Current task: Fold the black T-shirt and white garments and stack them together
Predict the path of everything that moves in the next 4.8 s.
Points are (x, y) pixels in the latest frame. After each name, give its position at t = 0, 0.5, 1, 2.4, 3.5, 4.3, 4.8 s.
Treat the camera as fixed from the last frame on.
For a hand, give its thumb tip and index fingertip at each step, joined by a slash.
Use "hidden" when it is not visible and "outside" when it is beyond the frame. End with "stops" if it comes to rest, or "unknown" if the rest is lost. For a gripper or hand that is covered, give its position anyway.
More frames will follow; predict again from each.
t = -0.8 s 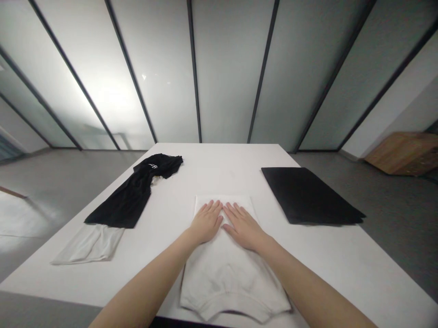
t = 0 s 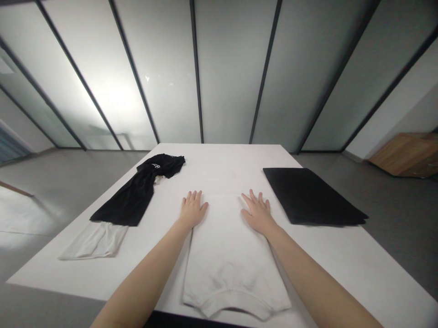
folded white T-shirt: (229, 251) (230, 261) (231, 267) (230, 259) (230, 257) (229, 248) (229, 244)
left hand: (206, 204)/(201, 193) (210, 214)/(213, 209) (208, 208)/(204, 204) unknown
right hand: (243, 210)/(241, 196) (239, 209)/(241, 211) (243, 209)/(244, 206) (251, 206)/(247, 201) (247, 207)/(248, 193) (247, 211)/(244, 207) (245, 208)/(239, 207)

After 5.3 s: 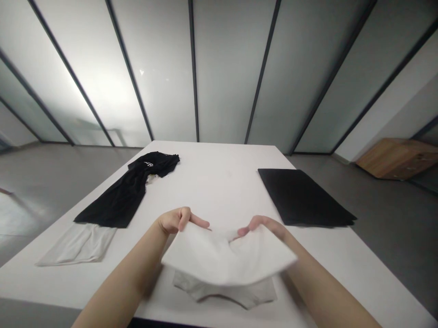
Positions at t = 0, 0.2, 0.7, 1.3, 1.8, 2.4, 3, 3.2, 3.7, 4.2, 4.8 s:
folded white T-shirt: (226, 260) (223, 248) (220, 244) (220, 255) (219, 255) (219, 234) (216, 214) (217, 212) (219, 204) (220, 208) (221, 201)
left hand: (192, 224)/(185, 224) (201, 207)/(201, 206) (199, 204)/(205, 206) (195, 221)/(206, 217) (188, 223)/(187, 221) (201, 209)/(202, 198) (196, 198)/(192, 190) (197, 198)/(195, 190) (200, 199)/(199, 193) (212, 229)/(220, 225) (194, 195)/(196, 194)
right hand: (247, 227)/(242, 224) (241, 210)/(233, 206) (242, 208)/(231, 209) (239, 220)/(231, 218) (245, 221)/(238, 218) (242, 212)/(234, 208) (243, 209)/(239, 200) (244, 209)/(239, 206) (242, 203)/(237, 200) (244, 203)/(235, 203) (243, 184)/(235, 181)

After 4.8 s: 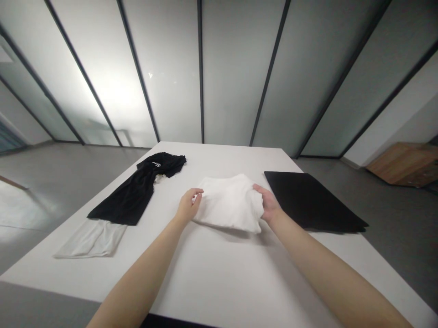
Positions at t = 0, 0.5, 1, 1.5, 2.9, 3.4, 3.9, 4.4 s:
folded white T-shirt: (229, 202) (311, 177) (307, 194) (307, 199) stops
black T-shirt with LIFE print: (136, 188) (136, 188) (136, 188) (136, 188) (192, 199) (206, 215) (218, 239) (219, 229)
left hand: (202, 195)/(203, 195) (202, 199)/(205, 201) (201, 201)/(204, 203) (201, 201)/(205, 203) (213, 212)/(206, 223) (204, 206)/(200, 204) (212, 208)/(207, 210) (185, 189)/(185, 190)
right hand: (250, 186)/(242, 184) (335, 176)/(320, 165) (323, 208)/(322, 198) (336, 210)/(376, 201) (294, 212)/(294, 205) (283, 209)/(278, 203) (237, 214)/(240, 212) (262, 199)/(254, 199)

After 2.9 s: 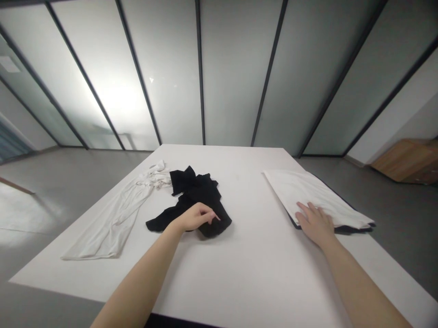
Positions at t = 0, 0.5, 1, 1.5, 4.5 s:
black T-shirt with LIFE print: (195, 200) (209, 216) (221, 240) (222, 230) (223, 231)
left hand: (216, 213)/(210, 224) (206, 207)/(203, 206) (215, 209)/(210, 211) (187, 191)/(188, 191) (186, 191)/(188, 194)
right hand: (297, 212)/(297, 205) (285, 208)/(280, 203) (239, 214)/(242, 212) (264, 199)/(256, 199) (270, 201)/(260, 196)

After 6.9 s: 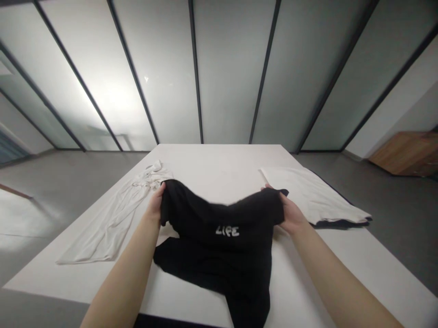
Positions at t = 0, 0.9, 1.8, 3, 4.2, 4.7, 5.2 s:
black T-shirt with LIFE print: (222, 251) (218, 218) (218, 208) (218, 202) (218, 200) (219, 202) (219, 211)
right hand: (274, 196)/(267, 193) (279, 189)/(275, 185) unknown

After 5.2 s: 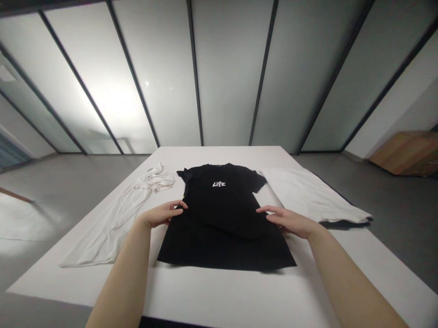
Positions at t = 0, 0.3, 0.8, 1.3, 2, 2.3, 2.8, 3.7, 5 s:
black T-shirt with LIFE print: (221, 213) (221, 214) (222, 209) (225, 217) (223, 218) (224, 215) (220, 198) (220, 199) (219, 223)
left hand: (185, 211)/(187, 211) (187, 216)/(188, 213) (193, 216)/(198, 205) (169, 225)/(182, 219) (192, 201)/(194, 202) (212, 215)/(205, 208) (213, 197)/(205, 188) (205, 207)/(204, 199) (202, 240)/(195, 224)

